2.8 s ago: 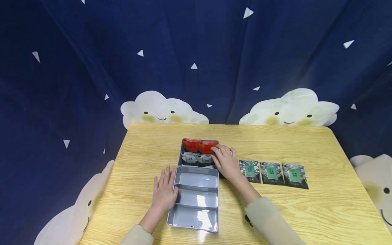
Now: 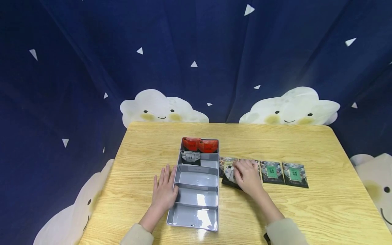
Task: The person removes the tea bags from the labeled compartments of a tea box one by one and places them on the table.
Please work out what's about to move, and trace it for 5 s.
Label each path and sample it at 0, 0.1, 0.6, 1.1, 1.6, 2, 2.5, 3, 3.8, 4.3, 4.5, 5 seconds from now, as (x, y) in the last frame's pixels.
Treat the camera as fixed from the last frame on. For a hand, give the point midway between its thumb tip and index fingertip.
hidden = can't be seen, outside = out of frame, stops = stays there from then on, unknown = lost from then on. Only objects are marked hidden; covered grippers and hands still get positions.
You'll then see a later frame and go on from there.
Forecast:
gray and black tea bag: (232, 176) (230, 181) (227, 191) stops
gray and black tea bag: (190, 158) (190, 158) (190, 158) (190, 158) (190, 158) (190, 158) (190, 158) (190, 158) (185, 158) (186, 159) (186, 158) (203, 150)
right hand: (235, 167) (233, 171) (227, 178) (226, 180) (227, 178) (228, 169) (212, 156) (195, 151) (188, 154) (188, 156) (189, 154) (207, 146)

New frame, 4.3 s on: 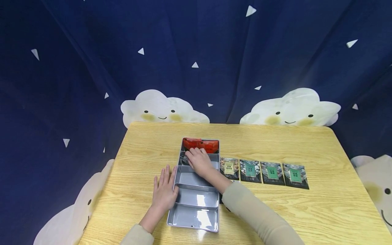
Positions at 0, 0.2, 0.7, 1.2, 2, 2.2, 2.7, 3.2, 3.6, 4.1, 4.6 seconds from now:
gray and black tea bag: (186, 159) (187, 158) (204, 150) (240, 164) (252, 193) (251, 194) (249, 195) stops
right hand: (188, 156) (190, 155) (208, 146) (243, 157) (253, 182) (252, 184) (250, 185) (251, 184) (249, 179) (232, 156) (216, 144)

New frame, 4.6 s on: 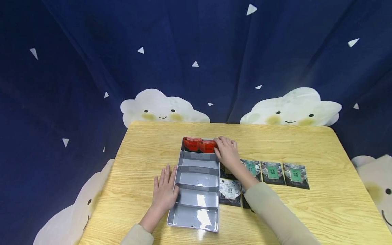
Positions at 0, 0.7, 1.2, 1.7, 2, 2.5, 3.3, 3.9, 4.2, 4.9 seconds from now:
red and black tea bag: (208, 146) (205, 147) (205, 146) (204, 147) (204, 147) (205, 146) (225, 145) (262, 167) (276, 184) (278, 198)
right hand: (216, 144) (207, 143) (207, 146) (207, 148) (206, 147) (206, 143) (231, 140) (268, 162) (280, 177) (276, 187)

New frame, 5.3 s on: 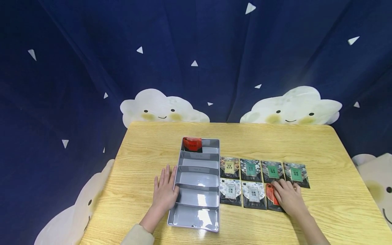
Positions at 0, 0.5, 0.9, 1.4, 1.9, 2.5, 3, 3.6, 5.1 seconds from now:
right hand: (274, 187) (273, 186) (273, 185) (274, 183) (251, 155) (211, 142) (197, 138) (193, 140) (195, 142)

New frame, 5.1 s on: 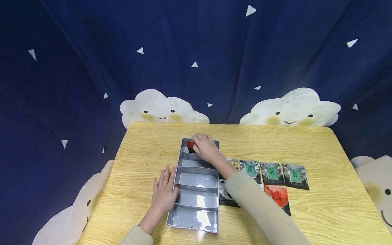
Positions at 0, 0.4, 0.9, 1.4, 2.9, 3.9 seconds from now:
red and black tea bag: (192, 146) (200, 145) (223, 154) (261, 165) (298, 202) (297, 202)
right hand: (194, 143) (204, 142) (227, 151) (266, 161) (300, 194) (299, 193)

